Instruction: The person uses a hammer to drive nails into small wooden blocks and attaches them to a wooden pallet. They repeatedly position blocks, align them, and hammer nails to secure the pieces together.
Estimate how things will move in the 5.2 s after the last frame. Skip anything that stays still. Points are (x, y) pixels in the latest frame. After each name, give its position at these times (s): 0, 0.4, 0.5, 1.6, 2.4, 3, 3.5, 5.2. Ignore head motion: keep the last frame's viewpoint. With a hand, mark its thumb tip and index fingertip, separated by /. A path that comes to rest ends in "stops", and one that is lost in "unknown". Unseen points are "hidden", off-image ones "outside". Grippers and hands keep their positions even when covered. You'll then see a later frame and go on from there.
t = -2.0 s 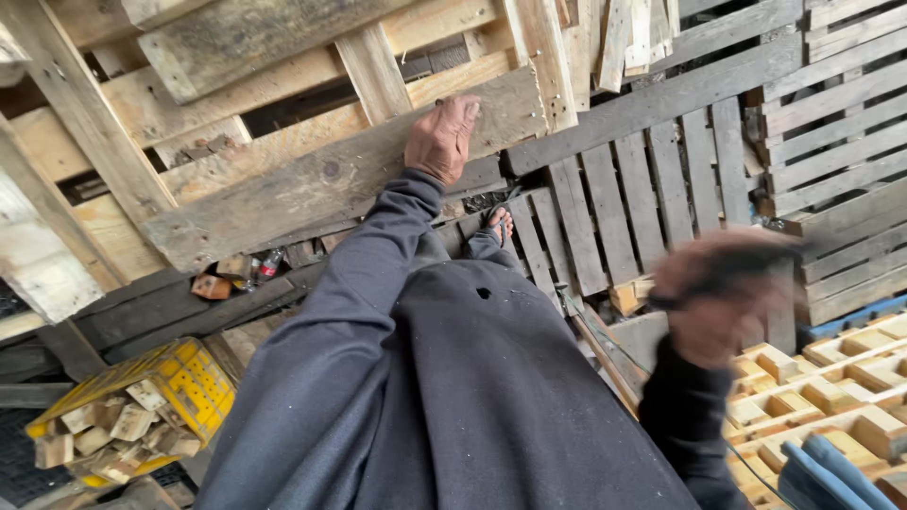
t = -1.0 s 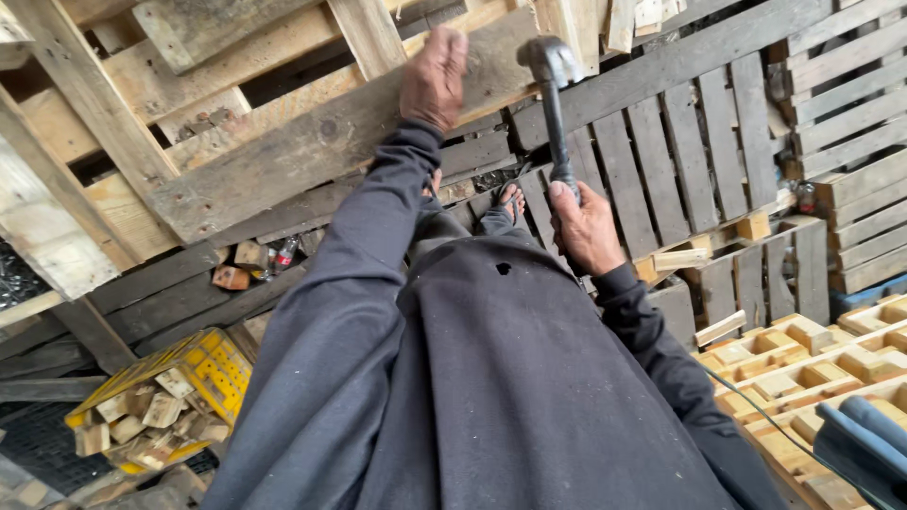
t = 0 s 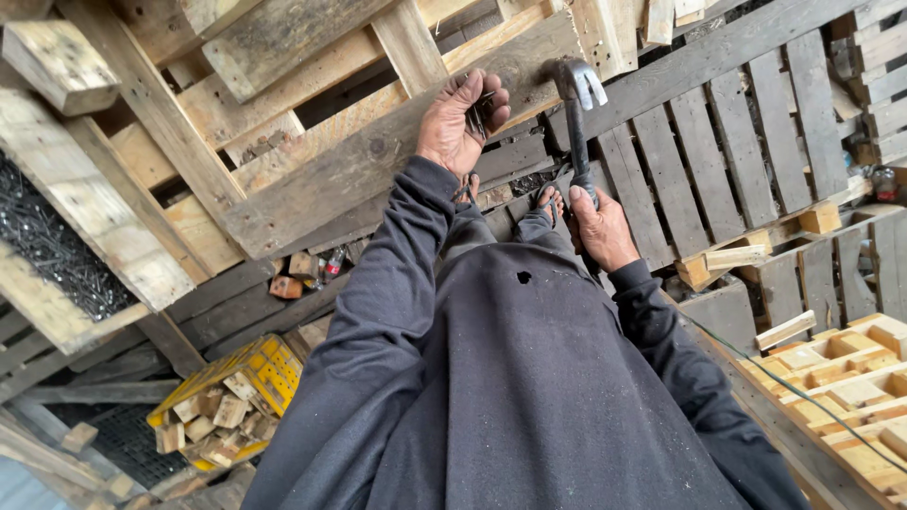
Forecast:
claw hammer: (575, 135) (569, 140) (569, 140) (567, 143) (606, 126) (596, 125) (609, 110) (414, 26)
handful of nails: (479, 116) (494, 118) (495, 115) (496, 105) (497, 54) (460, 41) (461, 41) hidden
left hand: (472, 74)/(481, 79) (491, 91)/(506, 76) (492, 93)/(507, 84) (501, 75)/(497, 79) (544, 61)/(539, 51) (464, 21)/(465, 23) (466, 15)/(462, 17) (342, 182)/(363, 198)
right hand: (574, 189)/(573, 209) (562, 195)/(556, 210) (563, 195)/(556, 210) (572, 197)/(565, 206) (595, 196)/(590, 207) (598, 167)/(597, 183) (601, 158)/(604, 182) outside/(484, 23)

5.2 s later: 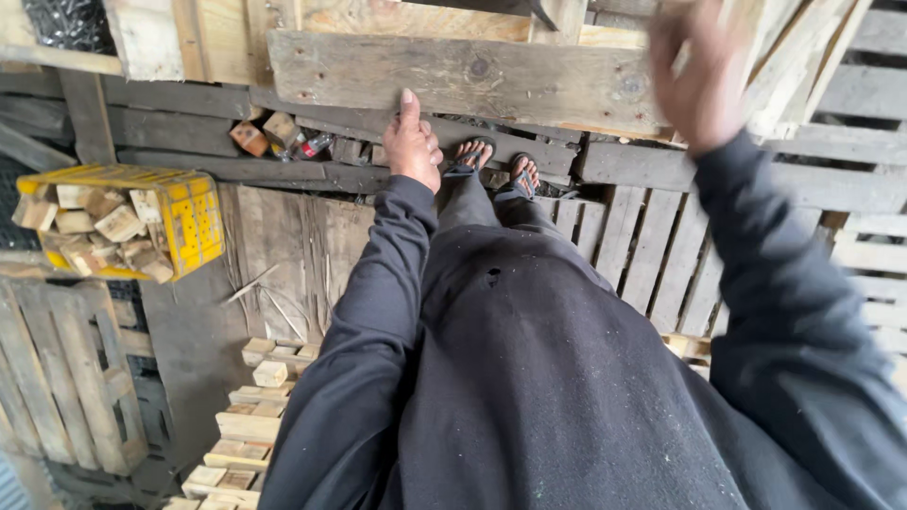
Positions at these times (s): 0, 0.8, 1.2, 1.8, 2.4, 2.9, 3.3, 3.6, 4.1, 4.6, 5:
claw hammer: (546, 11) (546, 11) (546, 11) (546, 11) (546, 11) (546, 11) (546, 11) (546, 11) (546, 11) outside (661, 53)
handful of nails: hidden hidden hidden hidden hidden hidden hidden hidden hidden (429, 61) (441, 111)
weathered grey plank with knots: (475, 78) (514, 90) (514, 97) (515, 102) (513, 94) (519, 97) (504, 85) stops
left hand: (408, 93)/(415, 121) (470, 135)/(462, 33) (469, 135)/(464, 35) (471, 135)/(468, 43) (478, 133)/(468, 48) (475, 126)/(474, 30) (455, 55)/(446, 37) (422, 68)/(426, 66) (429, 56)/(427, 54) (409, 19)/(414, 24) (430, 80)/(447, 85)
right hand: (690, 37)/(652, 43) (482, 120)/(497, 87) (490, 134)/(500, 106) (496, 134)/(502, 108) (487, 128)/(499, 96) (486, 191)/(524, 149) (571, 190)/(597, 171) (558, 171)/(566, 164) (637, 77)/(644, 65) outside (640, 140)/(657, 123)

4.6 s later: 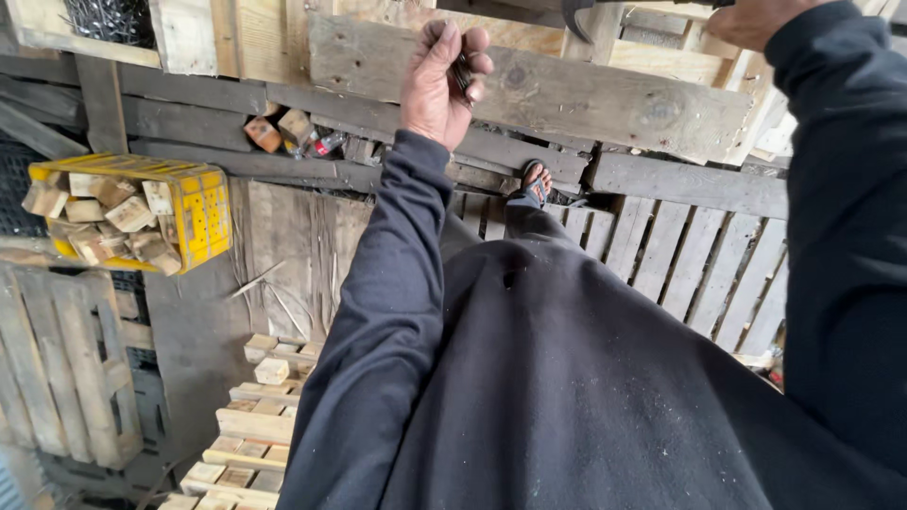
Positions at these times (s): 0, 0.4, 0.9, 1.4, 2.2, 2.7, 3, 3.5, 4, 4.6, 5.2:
claw hammer: (652, 4) (685, 76) (587, 185) (584, 186) (577, 182) (586, 174) (785, 389) (833, 356) (584, 171) (561, 160) (568, 175)
handful of nails: (462, 74) (471, 122) (529, 74) (518, 72) (502, 47) (504, 45) (505, 45) (500, 40) (505, 36) (476, 89) (492, 78)
left hand: (447, 33)/(450, 37) (464, 92)/(479, 97) (562, 84)/(557, 82) (553, 104)/(550, 95) (523, 35)/(519, 56) (519, 28)/(516, 52) (526, 30)/(514, 50) (514, 29)/(511, 44) (522, 20)/(516, 34) (486, 73)/(487, 77) (516, 83)/(517, 75)
right hand: (718, 18)/(740, 16) (664, 158)/(681, 141) (549, 250)/(557, 256) (556, 244)/(557, 256) (565, 233)/(560, 243) (582, 227)/(569, 244) (737, 414)/(735, 347) (799, 353)/(766, 312) (567, 223)/(565, 237) (546, 217)/(544, 233) (553, 225)/(551, 241)

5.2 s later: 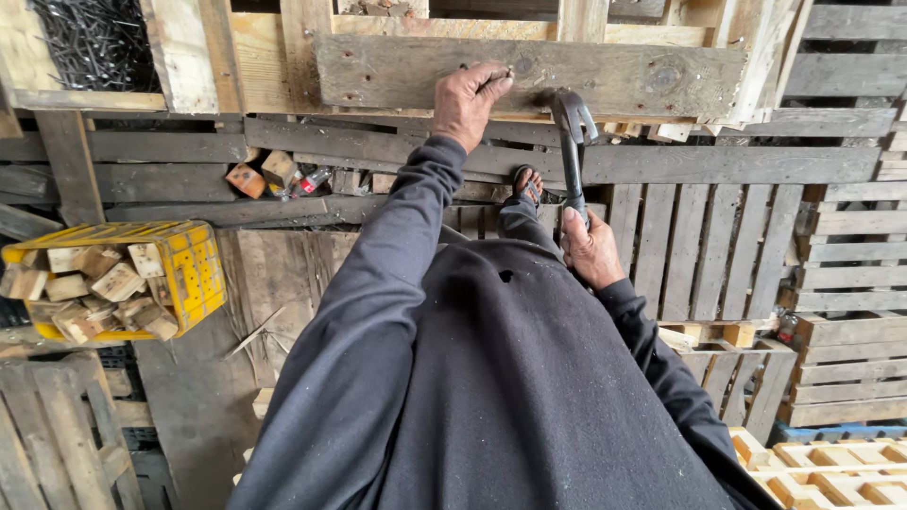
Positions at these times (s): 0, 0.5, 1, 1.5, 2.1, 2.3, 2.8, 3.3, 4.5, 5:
claw hammer: (571, 160) (556, 142) (556, 150) (566, 143) (620, 101) (794, 199) (555, 137) outside hidden hidden
handful of nails: (489, 76) (480, 73) (445, 8) (454, 20) hidden hidden hidden hidden hidden hidden
left hand: (513, 77)/(512, 70) (522, 83)/(521, 74) outside (458, 8)/outside (455, 3)/outside (457, 8)/outside outside (312, 89)/(304, 81) (365, 109)/(337, 53) (352, 119)/(331, 82)
right hand: (569, 208)/(567, 226) (566, 204)/(568, 218) (579, 211)/(575, 233) (578, 203)/(581, 221) (636, 197)/(627, 215) (834, 277)/(767, 191) (579, 194)/(579, 209) outside (394, 120)/(397, 97) (403, 124)/(399, 98)

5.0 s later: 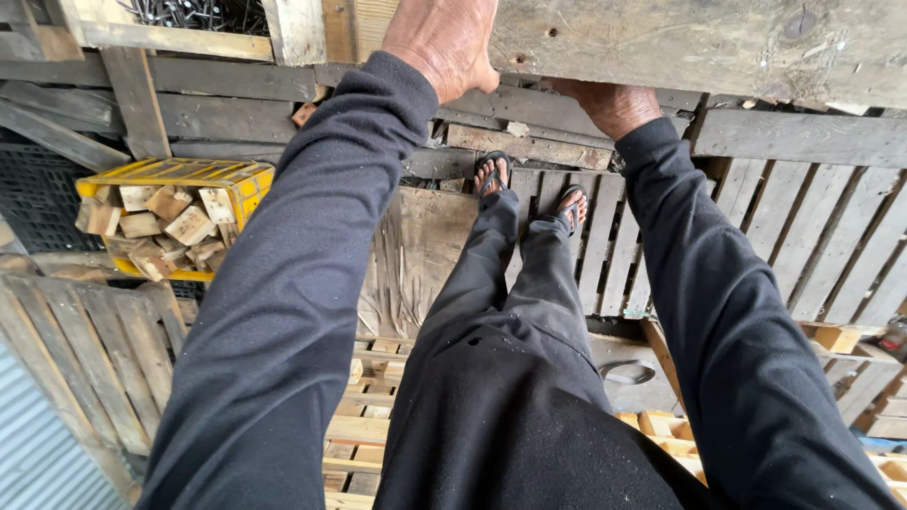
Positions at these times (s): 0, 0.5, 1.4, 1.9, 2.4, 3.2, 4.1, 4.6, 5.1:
claw hammer: hidden hidden hidden outside outside outside (671, 123) (680, 106) (642, 118)
handful of nails: hidden hidden hidden (474, 126) (529, 90) (506, 5) outside outside hidden
weathered grey plank with knots: (737, 40) (719, 37) (737, 29) (794, 26) stops
left hand: (488, 70)/(471, 18) (508, 53)/(475, 5) (512, 16)/(492, 8) (453, 99)/(466, 83) (509, 60)/(518, 53) outside (580, 13)/outside (578, 4)/outside outside
right hand: (543, 79)/(546, 42) (537, 76)/(538, 41) (553, 74)/(552, 30) (569, 162)/(584, 99) outside (833, 140)/(845, 108) (654, 214)/(639, 221) (659, 201)/(640, 211) (639, 187)/(636, 205)

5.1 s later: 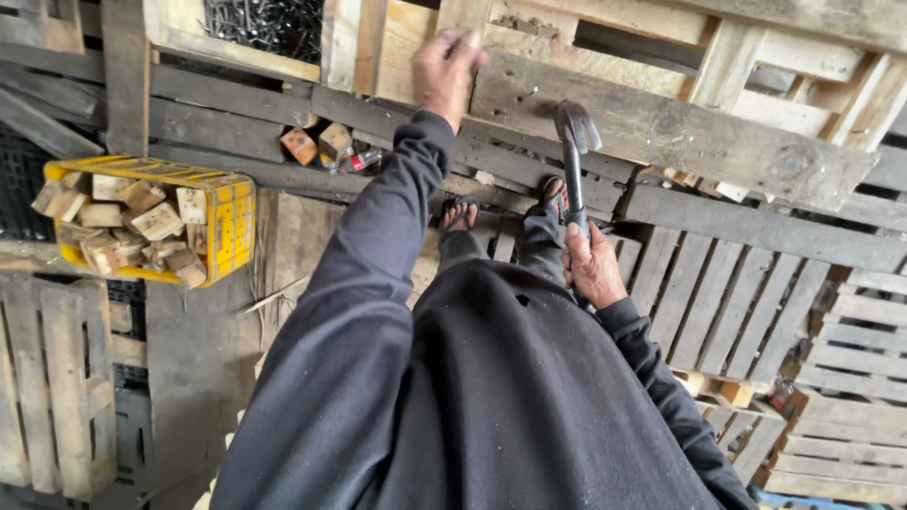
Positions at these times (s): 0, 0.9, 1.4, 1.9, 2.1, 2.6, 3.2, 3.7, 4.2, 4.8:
claw hammer: (572, 174) (579, 167) (661, 187) (580, 173) (732, 70) (600, 135) (595, 148) (596, 159) (581, 126) (559, 132)
handful of nails: hidden hidden hidden hidden hidden hidden (456, 102) (483, 84) (471, 82) hidden
left hand: (479, 43)/(483, 47) (453, 27)/(456, 45) (454, 32)/(456, 49) (456, 34)/(447, 48) (449, 35)/(445, 48) (447, 30)/(446, 44) (483, 77)/(485, 81) (501, 70)/(496, 60) (511, 70)/(508, 58) (486, 124)/(475, 33)
right hand: (570, 225)/(567, 241) (581, 222)/(579, 238) (630, 211)/(606, 195) (611, 209)/(601, 206) (672, 164)/(658, 164) (600, 204)/(600, 216) (596, 204)/(595, 210) (597, 209)/(597, 219) (587, 194)/(586, 196) (585, 189)/(592, 204)

